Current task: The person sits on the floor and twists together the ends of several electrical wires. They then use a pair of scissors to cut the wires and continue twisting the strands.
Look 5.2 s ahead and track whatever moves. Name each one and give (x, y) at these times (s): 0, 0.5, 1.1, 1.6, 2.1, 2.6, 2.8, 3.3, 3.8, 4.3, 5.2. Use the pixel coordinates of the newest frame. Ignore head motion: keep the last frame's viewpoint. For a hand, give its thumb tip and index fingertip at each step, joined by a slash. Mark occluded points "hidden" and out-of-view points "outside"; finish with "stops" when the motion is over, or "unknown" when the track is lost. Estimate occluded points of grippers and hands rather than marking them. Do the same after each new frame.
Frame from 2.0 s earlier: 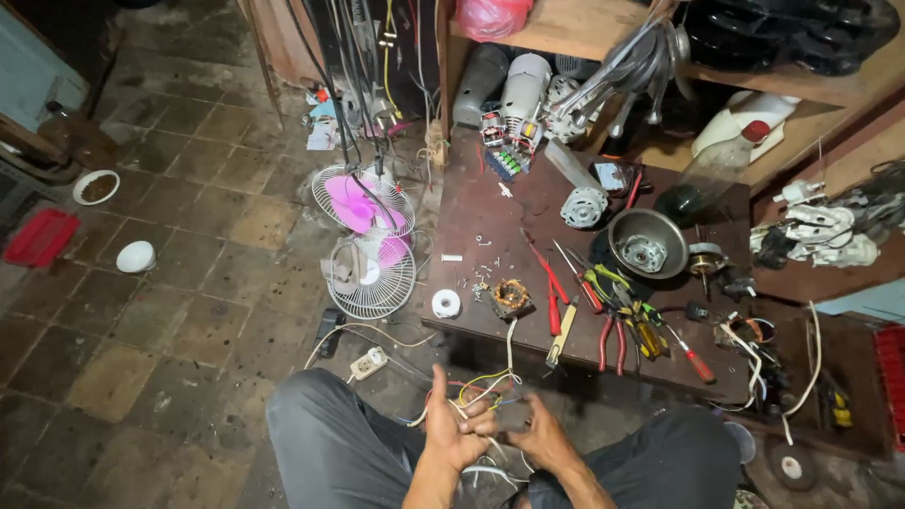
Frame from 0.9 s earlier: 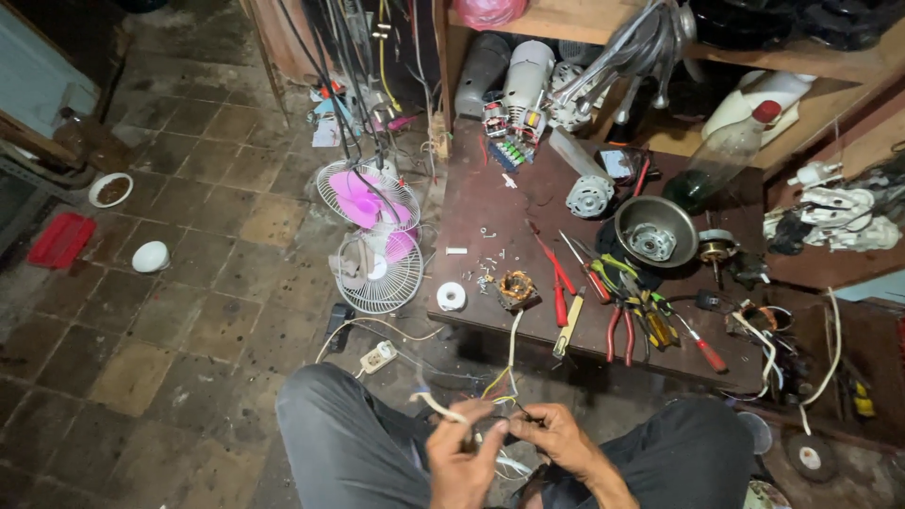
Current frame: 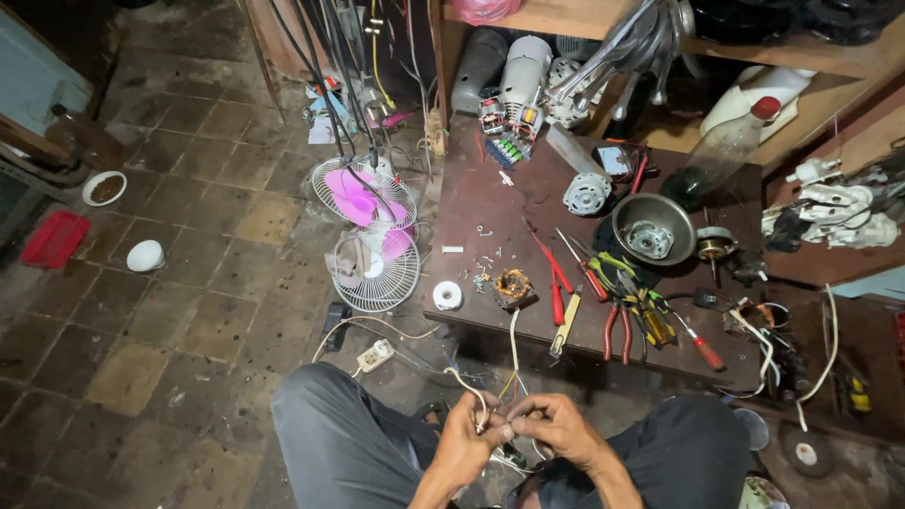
bundle of white and colored electrical wires: (501, 410) (498, 403) (498, 405) (498, 396) (503, 394) (509, 395) (509, 387) (507, 387) (504, 389) (504, 392) (504, 405)
left hand: (512, 430)/(499, 407) (492, 404)/(493, 406) (502, 406)/(507, 407) (498, 399)/(492, 399) (511, 407)/(512, 399) (512, 404)/(518, 400) (510, 394)/(514, 387) (508, 391)/(510, 390) (509, 396)/(511, 395) (509, 397)/(511, 397) (512, 412)/(501, 425)
right hand: (510, 424)/(508, 423) (539, 375)/(521, 386) (529, 387)/(510, 376) (528, 385)/(518, 367) (515, 404)/(515, 402) (518, 404)/(514, 401) (524, 391)/(519, 387) (517, 397)/(515, 391) (526, 390)/(523, 387) (528, 390)/(523, 389) (525, 406)/(522, 409)

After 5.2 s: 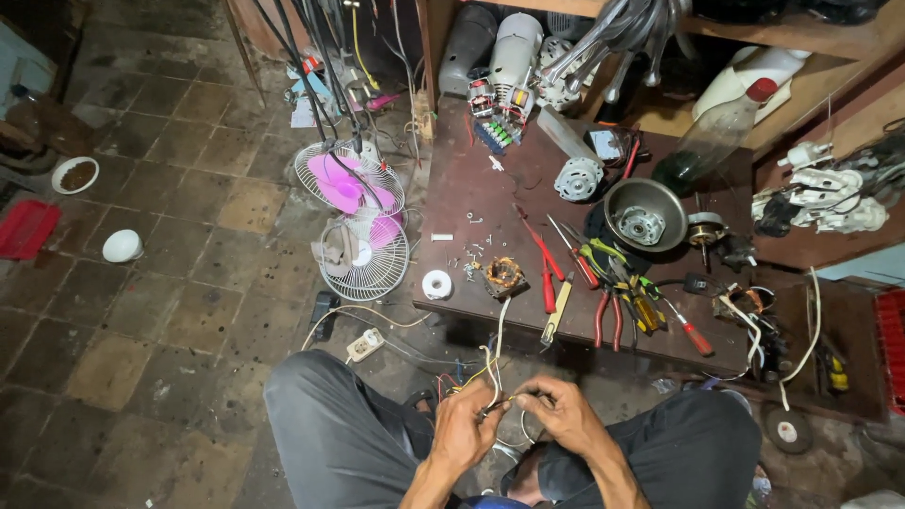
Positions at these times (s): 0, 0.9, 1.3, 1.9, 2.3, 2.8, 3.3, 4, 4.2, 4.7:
left hand: (504, 404)/(493, 417) (502, 401)/(484, 414) (502, 403)/(488, 419) (502, 403)/(488, 423) (496, 411)/(481, 427) (452, 382)/(447, 371) (483, 392)/(483, 381) (504, 405)/(477, 351) (509, 409)/(482, 356) (500, 390)/(502, 388)
right hand: (517, 397)/(514, 400) (518, 394)/(517, 400) (513, 400)/(512, 404) (512, 403)/(508, 404) (511, 409)/(506, 410) (545, 373)/(542, 373) (543, 372)/(539, 374) (525, 392)/(522, 369) (513, 394)/(510, 398) (520, 374)/(517, 388)

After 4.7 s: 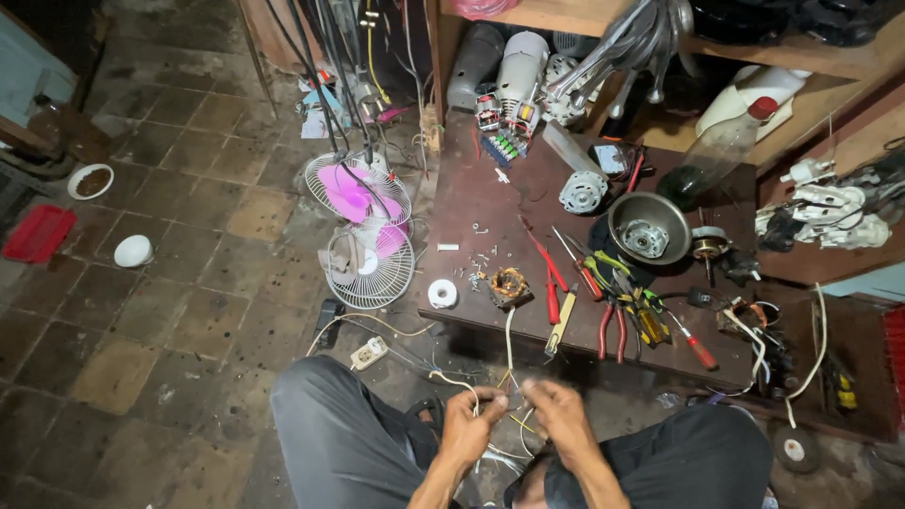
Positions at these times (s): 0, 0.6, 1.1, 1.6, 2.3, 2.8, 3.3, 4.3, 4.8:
right hand: (525, 384)/(521, 398) (521, 398)/(521, 400) (518, 397)/(515, 385) (520, 404)/(522, 386) (522, 402)/(520, 383) (520, 405)/(521, 397) (523, 396)/(538, 414) (547, 384)/(549, 377) (538, 384)/(547, 374)

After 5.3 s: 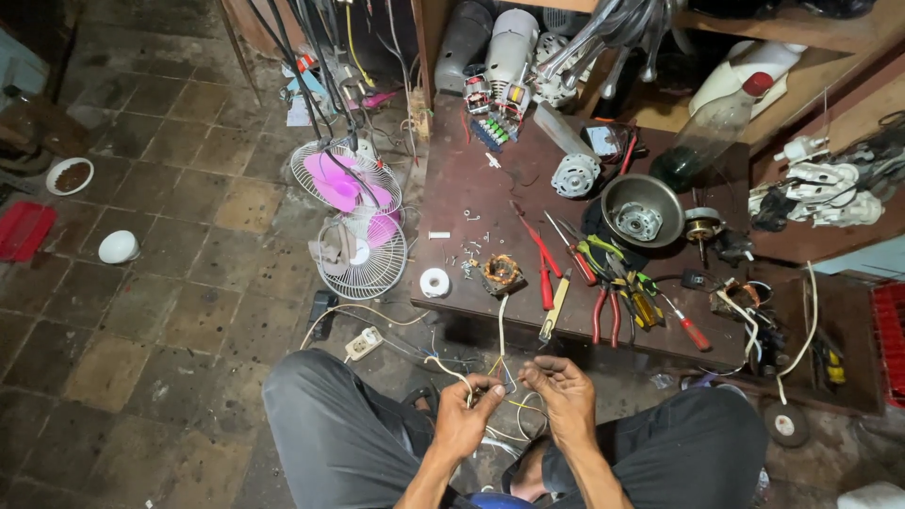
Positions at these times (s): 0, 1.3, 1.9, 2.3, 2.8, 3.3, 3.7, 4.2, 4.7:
left hand: (503, 389)/(504, 388) (503, 393)/(505, 397) (504, 398)/(504, 399) (508, 399)/(509, 389) (497, 394)/(500, 394) (498, 397)/(499, 399) (497, 400)/(482, 410) (496, 396)/(499, 396) (490, 399)/(477, 412)
right hand: (526, 373)/(535, 363) (519, 389)/(523, 381) (514, 397)/(512, 395) (519, 387)/(516, 390) (511, 395)/(510, 387) (514, 396)/(510, 398) (511, 397)/(506, 398) (518, 394)/(509, 394) (511, 397)/(506, 397)

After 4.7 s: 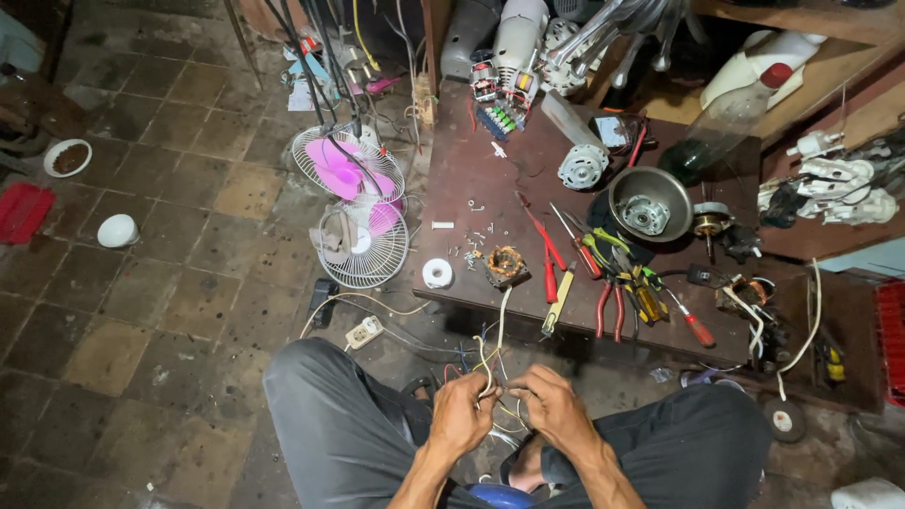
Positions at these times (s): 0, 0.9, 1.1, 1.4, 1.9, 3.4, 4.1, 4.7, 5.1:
bundle of white and colored electrical wires: (499, 385) (498, 381) (499, 381) (502, 383) (495, 375) (491, 375) (487, 376) (488, 368) (489, 383)
left hand: (492, 392)/(479, 404) (496, 384)/(479, 401) (498, 387)/(484, 402) (501, 388)/(498, 399) (474, 362)/(477, 362) (464, 365)/(463, 354) (459, 362)/(459, 347) (481, 373)/(484, 359) (418, 361)/(413, 341)
right hand: (514, 390)/(509, 390) (512, 380)/(504, 384) (521, 386)/(505, 385) (527, 392)/(507, 387) (506, 389)/(517, 367) (526, 370)/(521, 359) (532, 370)/(526, 349) (496, 380)/(491, 362) (537, 354)/(537, 340)

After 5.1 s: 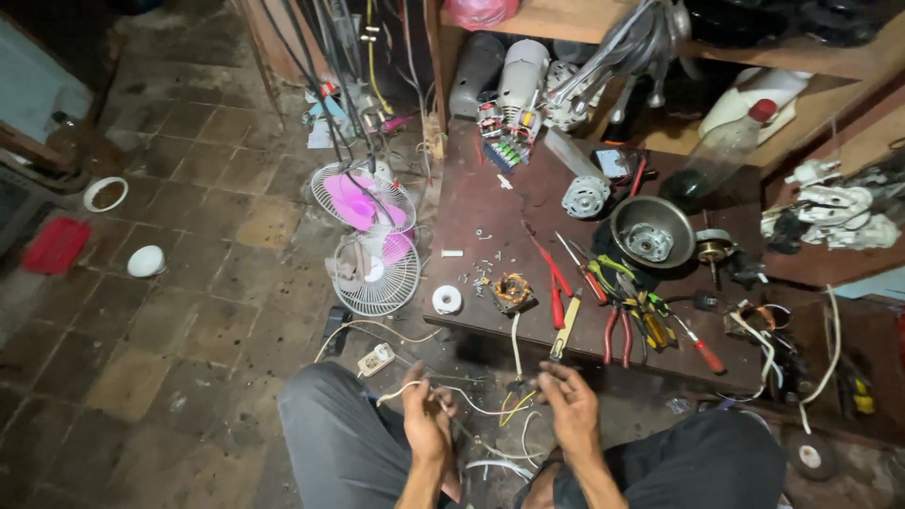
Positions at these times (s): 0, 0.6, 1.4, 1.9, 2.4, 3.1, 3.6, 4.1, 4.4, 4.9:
bundle of white and colored electrical wires: (495, 407) (509, 394) (512, 391) (514, 385) (518, 387) (526, 388) stops
left hand: (426, 385)/(422, 366) (520, 403)/(523, 393) (509, 382)/(514, 384) (513, 385)/(516, 381) (483, 372)/(508, 364) (513, 406)/(522, 404) (507, 402)/(518, 392) (527, 391)/(532, 380) (508, 374)/(516, 379) (516, 387)/(524, 389)
right hand: (542, 378)/(542, 364) (520, 392)/(519, 387) (604, 329)/(607, 326) (542, 363)/(533, 345) (541, 384)/(536, 381) (547, 373)/(542, 372) (544, 377)/(540, 371) (558, 382)/(542, 384) (545, 382)/(537, 380) (541, 384)/(534, 385)

